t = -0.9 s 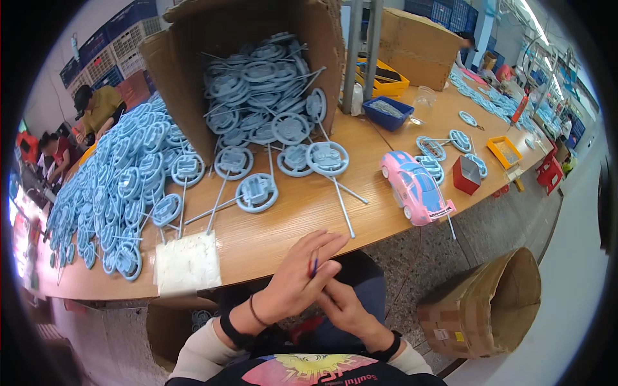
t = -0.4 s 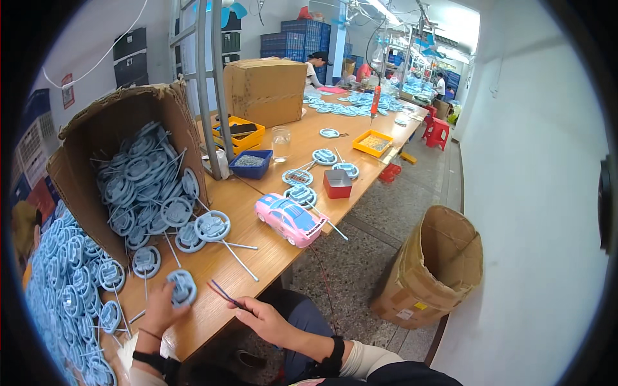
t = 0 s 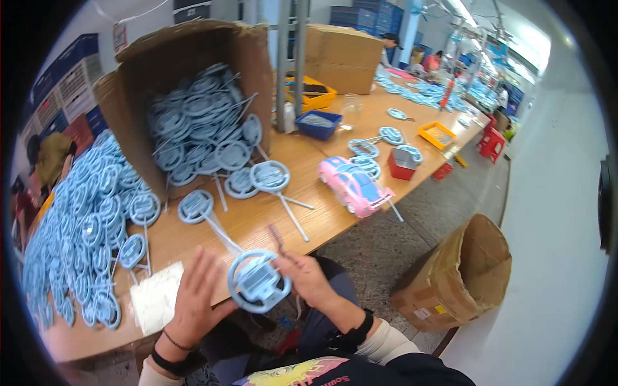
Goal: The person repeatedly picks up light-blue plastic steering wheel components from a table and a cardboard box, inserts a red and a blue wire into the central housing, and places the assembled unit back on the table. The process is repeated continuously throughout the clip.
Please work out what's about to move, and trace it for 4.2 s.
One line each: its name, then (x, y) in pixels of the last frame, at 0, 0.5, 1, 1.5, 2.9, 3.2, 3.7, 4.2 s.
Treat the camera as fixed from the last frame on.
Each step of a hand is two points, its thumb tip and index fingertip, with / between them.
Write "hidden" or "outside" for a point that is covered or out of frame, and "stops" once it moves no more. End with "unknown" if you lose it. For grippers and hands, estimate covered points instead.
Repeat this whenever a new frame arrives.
light-blue steering wheel with antenna: (259, 281) (212, 277) (213, 281) (215, 289) hidden hidden hidden hidden
light-blue steering wheel with antenna: (365, 168) (365, 168) (365, 168) (365, 168) (365, 168) (363, 169) (375, 157) (250, 206)
red and blue wire pair: (278, 241) (241, 278) (235, 287) (231, 298) (284, 300) (293, 289) (297, 288) (286, 285)
left hand: (235, 306)/(227, 267) (198, 278)/(205, 269) (195, 282)/(203, 272) (190, 289)/(211, 281) (353, 169)/(372, 160) (343, 174)/(372, 167) (361, 168)/(380, 150) (232, 206)/(234, 196)
right hand: (279, 260)/(270, 267) (261, 281)/(262, 273) (252, 286)/(256, 281) (251, 297)/(255, 291) (303, 301)/(300, 302) (311, 289)/(307, 291) (315, 289)/(310, 292) (304, 286)/(301, 285)

